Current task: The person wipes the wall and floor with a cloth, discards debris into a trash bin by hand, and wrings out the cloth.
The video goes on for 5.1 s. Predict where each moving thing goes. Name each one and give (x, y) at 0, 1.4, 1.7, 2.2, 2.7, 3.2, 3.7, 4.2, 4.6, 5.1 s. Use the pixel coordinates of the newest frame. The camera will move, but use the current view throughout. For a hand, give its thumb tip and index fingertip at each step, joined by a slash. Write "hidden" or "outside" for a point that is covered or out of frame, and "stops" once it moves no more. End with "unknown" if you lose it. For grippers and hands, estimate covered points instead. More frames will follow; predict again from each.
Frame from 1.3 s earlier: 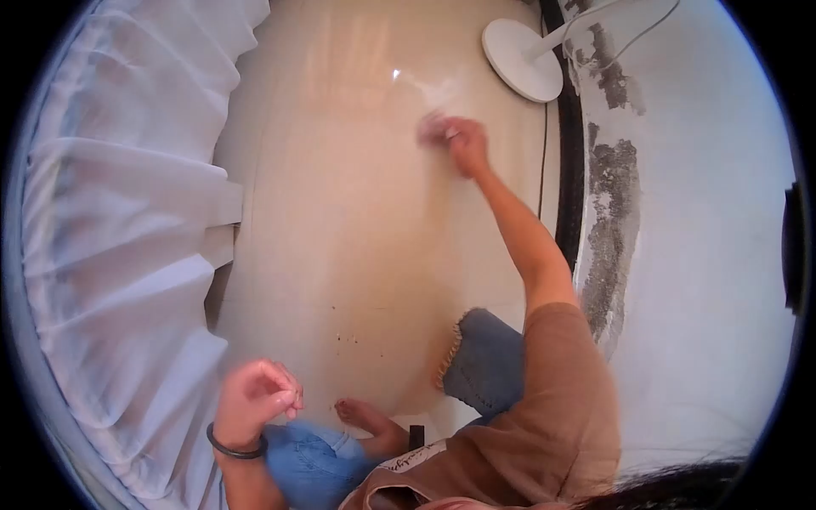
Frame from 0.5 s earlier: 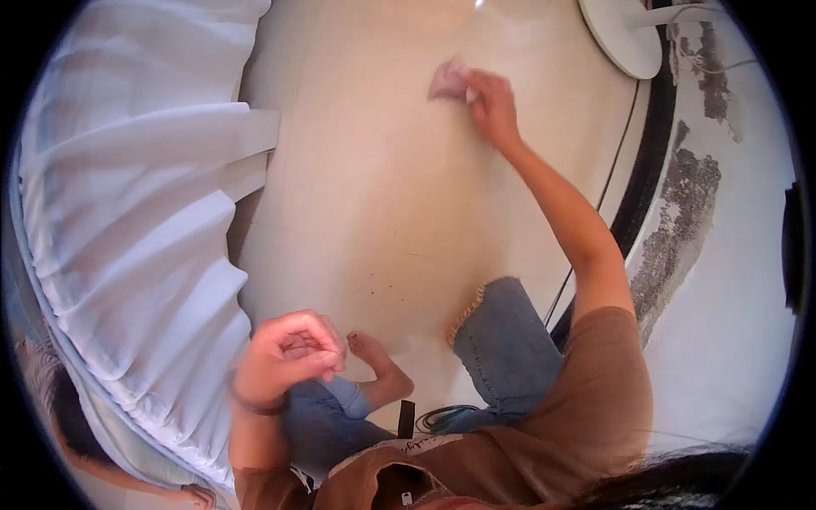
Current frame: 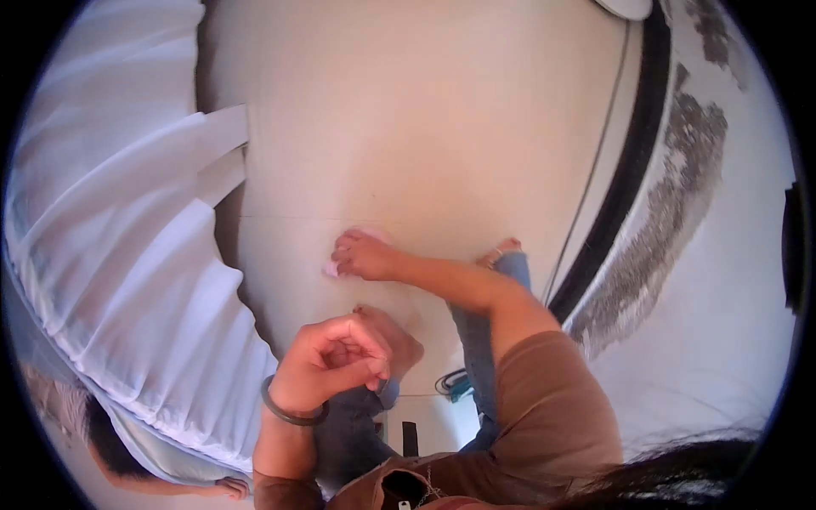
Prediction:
pink cloth: (344, 258) (517, 262) (514, 204) (505, 323) (507, 345) (542, 288) (542, 302) (497, 356) (511, 363) (503, 370)
left hand: (383, 364)/(371, 363) (336, 431)/(329, 430) (351, 435)/(331, 428) (370, 430)/(356, 422) (368, 425)/(354, 415) (353, 408)/(343, 404) (352, 414)/(343, 411) (361, 410)/(345, 404) (368, 402)/(352, 398) (419, 433)/(405, 428)
right hand: (350, 273)/(350, 273) (527, 271)/(528, 260) (504, 206)/(502, 194) (501, 323)/(509, 320) (503, 350)/(509, 345) (537, 285)/(541, 281) (529, 296)/(540, 299) (497, 356)/(502, 355) (513, 369)/(519, 364) (501, 368)/(509, 369)

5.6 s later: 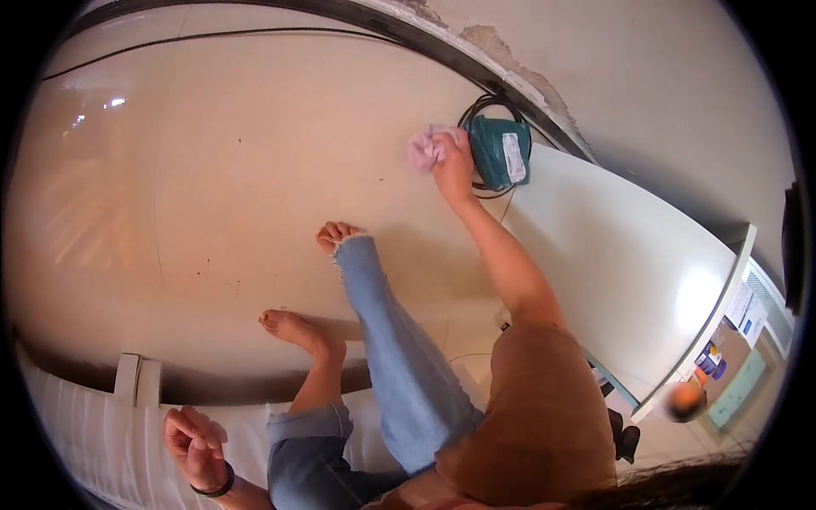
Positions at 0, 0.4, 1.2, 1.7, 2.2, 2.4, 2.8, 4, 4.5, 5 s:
pink cloth: (430, 148) (429, 181) (374, 201) (366, 199) (280, 153) (250, 166) (222, 218) (215, 313) (335, 328) (353, 294)
left hand: (196, 436)/(195, 436) (196, 434)/(195, 431) (188, 433)/(192, 432) (185, 433)/(184, 432) (164, 429)/(167, 431) (160, 440)/(166, 444) (217, 462)/(216, 466) (190, 485)/(190, 483) (196, 483)/(201, 477) (271, 486)/(276, 485)
right hand: (430, 159)/(428, 146) (429, 187)/(428, 175) (382, 195)/(371, 182) (379, 206)/(370, 184) (296, 161)/(278, 143) (258, 171)/(238, 156) (236, 220)/(216, 218) (221, 305)/(208, 308) (339, 327)/(323, 323) (360, 295)/(346, 297)

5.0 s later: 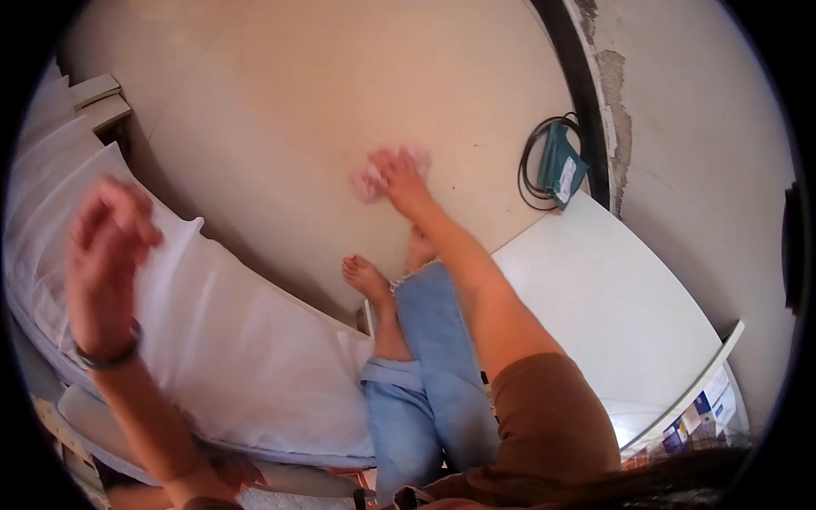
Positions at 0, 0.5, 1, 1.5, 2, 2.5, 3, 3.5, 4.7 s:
pink cloth: (377, 177) (399, 33) (425, 199) (466, 123) (492, 173) (484, 234) (471, 238) (425, 245) (347, 257)
left hand: (127, 209)/(134, 223) (275, 294)/(266, 294) (266, 267)/(262, 279) (258, 259)/(254, 266) (380, 359)/(362, 362) (386, 361)/(382, 369) (394, 366)/(393, 371) (394, 372)/(390, 376) (357, 391)/(362, 386)
right hand: (382, 184)/(369, 175) (421, 48)/(408, 35) (442, 204)/(426, 192) (476, 134)/(472, 118) (499, 177)/(494, 168) (488, 241)/(485, 228) (476, 249)/(482, 233) (429, 253)/(422, 241) (347, 272)/(342, 267)

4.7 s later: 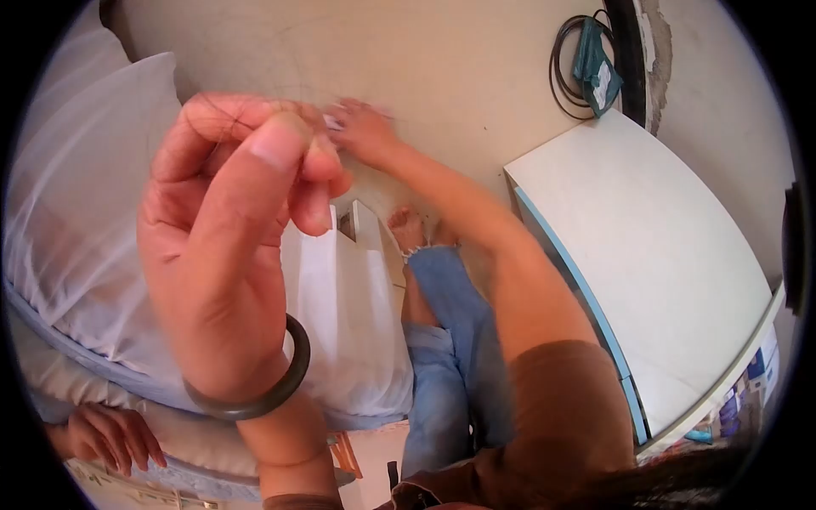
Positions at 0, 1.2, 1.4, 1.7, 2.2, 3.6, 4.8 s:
pink cloth: (333, 122) (428, 142) (422, 195) (439, 61) (410, 156) (417, 99) (426, 36)
left hand: (259, 143)/(282, 141) (328, 155)/(350, 138) (326, 148)/(346, 135) (358, 157)/(377, 147) (406, 184)/(424, 180) (314, 141)/(314, 147) (340, 138)/(329, 143)
right hand: (330, 142)/(325, 137) (420, 149)/(427, 126) (415, 207)/(409, 193) (445, 68)/(437, 48) (413, 170)/(408, 150) (420, 105)/(418, 92) (445, 42)/(431, 27)

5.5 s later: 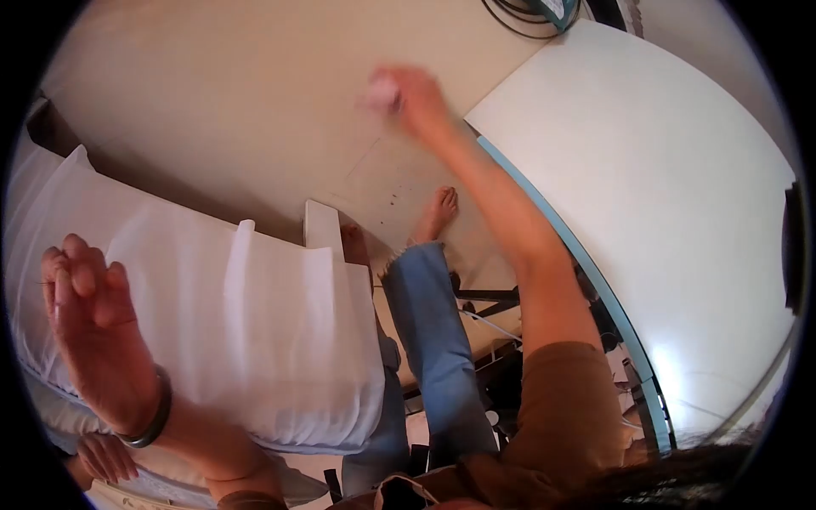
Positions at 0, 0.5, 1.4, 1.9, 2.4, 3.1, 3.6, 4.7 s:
pink cloth: (383, 93) (386, 200) (385, 160) (355, 216) (375, 198) (507, 307) (460, 352) (441, 353)
left hand: (66, 285)/(70, 261) (61, 283)/(58, 238) (42, 326)/(49, 239) (46, 326)/(63, 254) (52, 225)/(61, 186) (310, 326)/(315, 329) (401, 439)/(403, 438) (403, 437)/(402, 439)
right hand: (381, 102)/(382, 79) (392, 194)/(382, 182) (402, 167)/(396, 147) (369, 214)/(357, 203) (384, 199)/(377, 185) (493, 322)/(501, 294) (455, 364)/(452, 343) (436, 363)/(439, 346)

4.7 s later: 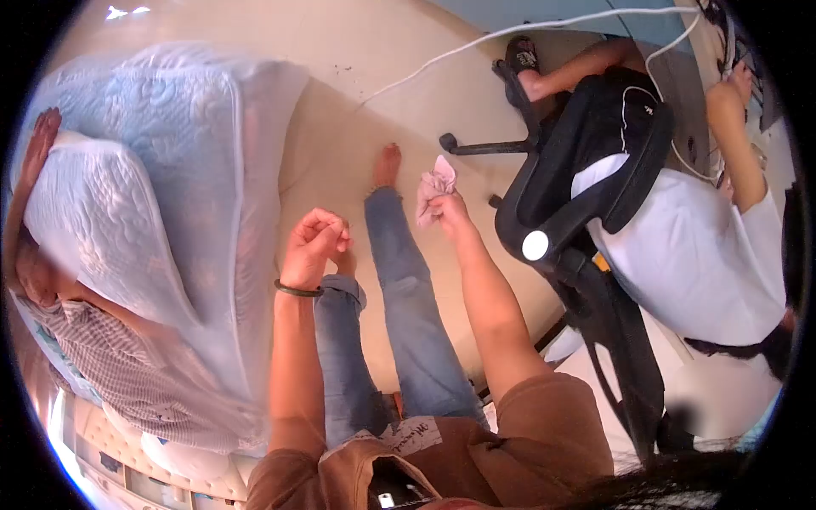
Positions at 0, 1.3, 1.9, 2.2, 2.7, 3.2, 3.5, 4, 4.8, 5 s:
pink cloth: (435, 190) (337, 43) (382, 69) (361, 66) (394, 18) (315, 70) (362, 103) (364, 133) (353, 160) (372, 186)
left hand: (338, 225)/(337, 228) (342, 209)/(342, 209) (350, 215)/(350, 215) (348, 208)/(347, 209) (341, 176)/(341, 175) (340, 174)/(340, 174) (340, 176)/(339, 177) (341, 187)/(339, 187) (351, 217)/(349, 217) (357, 212)/(355, 212)
right hand: (432, 204)/(431, 183) (342, 45)/(336, 36) (391, 77)/(385, 68) (360, 67)/(357, 62) (393, 24)/(403, 9) (325, 71)/(311, 67) (369, 100)/(359, 96) (381, 136)/(368, 126) (360, 160)/(349, 156) (382, 180)/(371, 175)

